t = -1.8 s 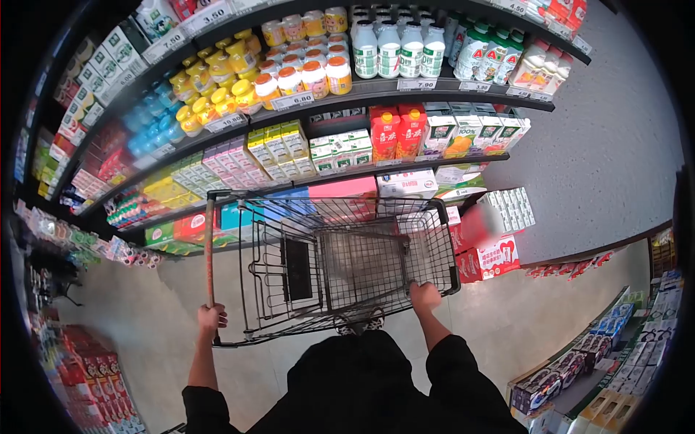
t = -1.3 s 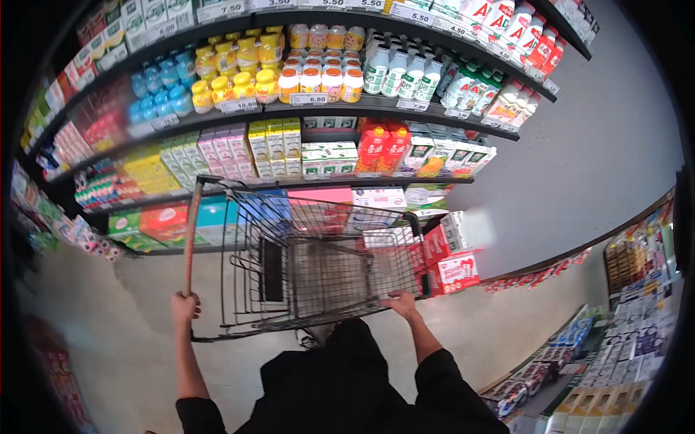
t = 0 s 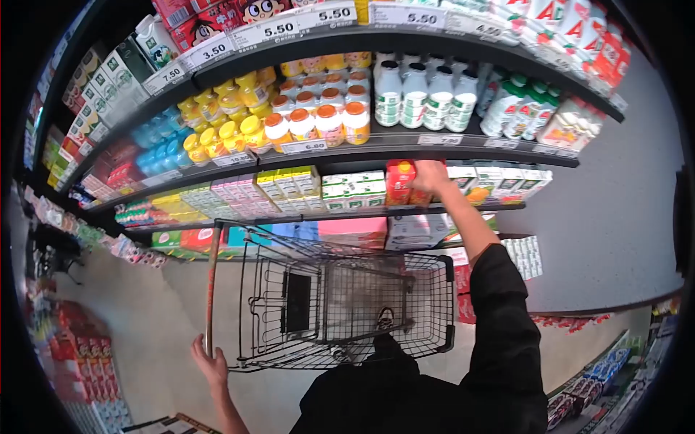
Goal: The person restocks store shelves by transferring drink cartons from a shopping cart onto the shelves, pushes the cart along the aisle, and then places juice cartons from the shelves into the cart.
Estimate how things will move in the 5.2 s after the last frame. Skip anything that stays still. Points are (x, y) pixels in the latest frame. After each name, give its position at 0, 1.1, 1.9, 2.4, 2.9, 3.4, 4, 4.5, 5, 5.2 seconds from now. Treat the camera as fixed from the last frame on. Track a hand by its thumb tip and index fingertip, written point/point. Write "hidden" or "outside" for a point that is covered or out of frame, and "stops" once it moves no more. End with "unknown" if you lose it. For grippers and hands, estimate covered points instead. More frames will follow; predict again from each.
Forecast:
black wire shopping cart: (335, 301) (335, 301) (335, 301) (335, 301) (335, 301) (335, 301) (335, 301) (330, 313) (321, 318) (318, 314)
red juice carton with yellow cap: (400, 182) (370, 339) (360, 352) (364, 352) (369, 350) (363, 338) (378, 324) (356, 309) (332, 313) (329, 313)
left hand: (214, 351)/(200, 336) (364, 372)/(364, 321) (353, 371)/(364, 354) (357, 367)/(366, 352) (365, 381)/(366, 350) (371, 367)/(356, 337) (259, 316)/(250, 304) (222, 333)/(220, 339) stops
right hand: (412, 180)/(413, 164) (366, 354)/(381, 313) unknown

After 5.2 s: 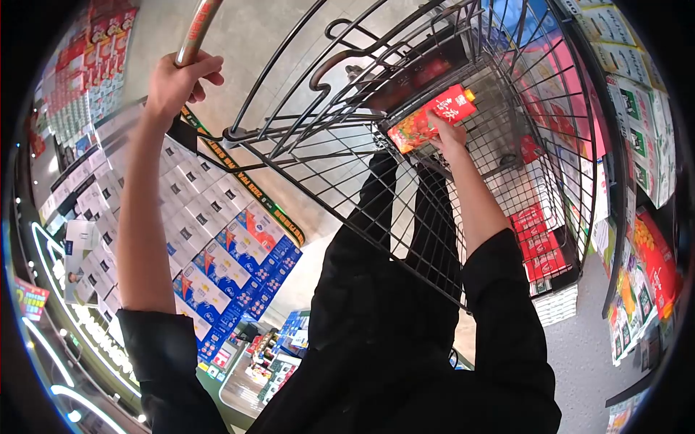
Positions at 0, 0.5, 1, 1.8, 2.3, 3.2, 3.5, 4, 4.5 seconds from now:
black wire shopping cart: (424, 119) (433, 121) (476, 138) (483, 152) (462, 178) stops
red juice carton with yellow cap: (655, 258) (655, 258) (655, 258) (658, 257) outside (417, 358) (417, 356) (418, 363) (427, 354)
left hand: (218, 57)/(214, 67) (217, 58)/(212, 67) (215, 55)/(211, 66) (202, 71)/(207, 73) (187, 78)/(162, 43) (368, 396)/(414, 365) (375, 384)/(415, 360) (371, 397)/(414, 375) (387, 384)/(424, 342)
right hand: (427, 112)/(434, 119) (440, 137)/(443, 142) (630, 305)/(632, 304) unknown

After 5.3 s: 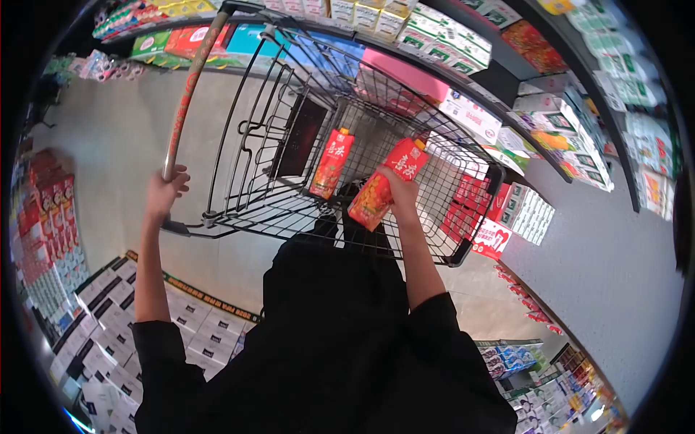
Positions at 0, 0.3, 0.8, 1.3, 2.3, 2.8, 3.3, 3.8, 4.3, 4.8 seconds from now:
black wire shopping cart: (339, 150) (336, 161) (329, 172) (344, 154) (347, 155) (349, 155) (339, 145) stops
red juice carton with yellow cap: (388, 183) (375, 185) (354, 170) stops
white grape juice carton: (543, 110) (543, 110) (543, 110) (543, 110) (543, 110) (543, 110) (543, 110) (540, 109) (578, 188) (502, 271)
left hand: (185, 175)/(185, 171) (181, 177)/(184, 174) (179, 177)/(181, 174) (181, 170)/(182, 171) (175, 175)/(176, 176) (175, 177)/(171, 174) (260, 257)/(245, 244) (347, 302)/(344, 293) (436, 276)/(433, 254) (499, 314)/(509, 271)
right hand: (382, 168)/(388, 168) (366, 173)/(373, 175) (342, 165)/(353, 166) (367, 207)/(370, 213) (388, 253)/(393, 246) (502, 213)/(511, 203) (561, 133)/(572, 112) (558, 125)/(565, 109) (595, 219)/(619, 198) (548, 261)/(556, 224)

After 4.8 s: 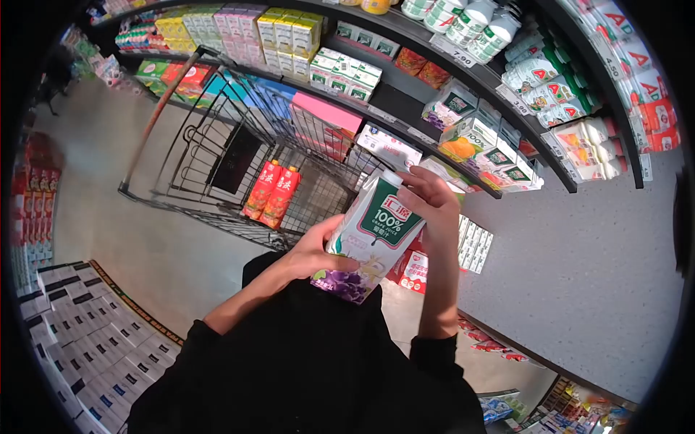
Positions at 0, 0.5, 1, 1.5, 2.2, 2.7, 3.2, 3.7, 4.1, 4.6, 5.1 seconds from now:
black wire shopping cart: (261, 171) (261, 171) (267, 171) (270, 176) (266, 198) (272, 192) (280, 179) (278, 173) (272, 173) (284, 176) (284, 176)
white grape juice carton: (369, 237) (334, 235) (334, 245) (336, 232) (314, 201) (309, 204) stops
white grape juice carton: (448, 106) (448, 106) (448, 106) (448, 106) (448, 106) (448, 106) (448, 106) (443, 106) (441, 112) (425, 158) (377, 231)
left hand: (357, 268)/(367, 224) (316, 250)/(328, 230) (269, 228)/(267, 224) (263, 229)/(263, 226) (259, 224)/(257, 224) (256, 227)/(256, 225) (257, 222)/(256, 222) (256, 221)/(256, 220) (256, 222)/(255, 221) (278, 202)/(277, 201) (378, 249)/(377, 211)
right hand: (398, 197)/(410, 170) (328, 248)/(335, 229) (332, 244)/(333, 241) (336, 226)/(338, 221) (312, 200)/(312, 199) (311, 219)/(316, 219) (407, 130)/(409, 128) (451, 105)/(464, 82) (453, 121)/(456, 104) (446, 173)/(469, 141) (403, 201)/(397, 191)

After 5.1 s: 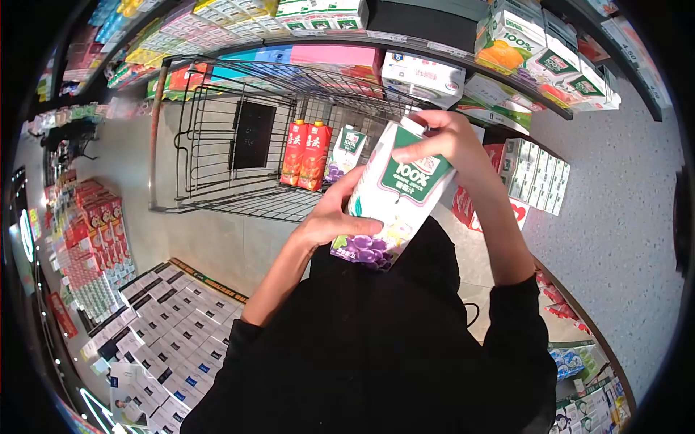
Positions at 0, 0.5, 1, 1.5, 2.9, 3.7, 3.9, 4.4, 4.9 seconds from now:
black wire shopping cart: (299, 141) (299, 141) (279, 145) (282, 152) (297, 141) (296, 133) (293, 132) (288, 137) (288, 137)
white grape juice carton: (391, 195) (377, 183) (383, 178) (378, 167) (373, 156) stops
orange juice carton: (508, 43) (508, 43) (508, 43) (508, 43) (505, 38) (504, 44) (503, 46) (454, 150) (392, 216)
left hand: (378, 229)/(384, 169) (370, 193)/(373, 173) (297, 194)/(292, 191) (272, 201)/(274, 199) (274, 195)/(273, 195) (276, 198)/(276, 197) (277, 197)/(277, 197) (324, 160)/(334, 137) (373, 238)/(386, 191)
right hand: (403, 154)/(400, 138) (376, 176)/(378, 158) (377, 173)/(381, 166) (368, 164)/(383, 155) (516, 38)/(518, 17) (516, 49)/(518, 24) (513, 50)/(515, 25) (517, 193)/(538, 99) (413, 164)/(414, 122)

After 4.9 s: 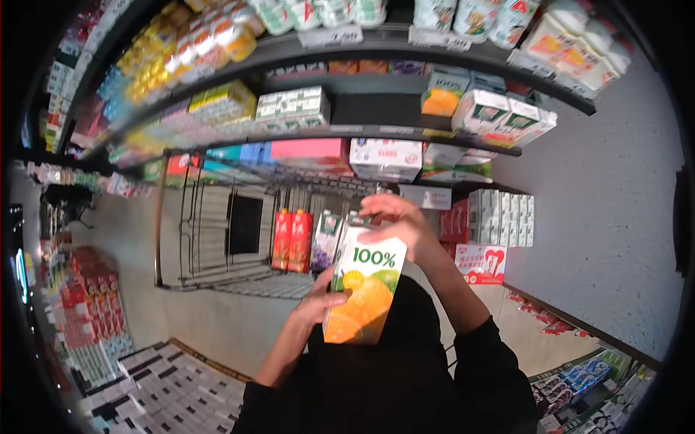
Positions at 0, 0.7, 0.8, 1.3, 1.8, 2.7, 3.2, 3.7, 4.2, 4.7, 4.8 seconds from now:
black wire shopping cart: (277, 228) (277, 228) (277, 228) (277, 228) (277, 228) (283, 228) (290, 243) (287, 238) (288, 232) (282, 226) (280, 225)
orange juice carton: (365, 282) (351, 279) (353, 280) (352, 269) (332, 262) (279, 250) (282, 237) (276, 232) (278, 239) stops
left hand: (345, 299)/(355, 263) (344, 279)/(353, 271) (352, 284)/(356, 271) (351, 275)/(352, 265) (351, 276)/(329, 248) (285, 243)/(290, 246) (292, 248)/(269, 237) (293, 258)/(291, 251) (294, 286)/(294, 283) (312, 296)/(313, 292) (311, 296)/(313, 293)
right hand: (366, 238)/(364, 206) (351, 274)/(353, 258) (354, 271)/(355, 264) (354, 262)/(357, 252) (319, 269)/(335, 238) (378, 232)/(401, 204) (390, 236)/(401, 206) (391, 235)/(404, 205) (383, 239)/(400, 206) (455, 104)/(456, 93) (452, 95)/(454, 76)

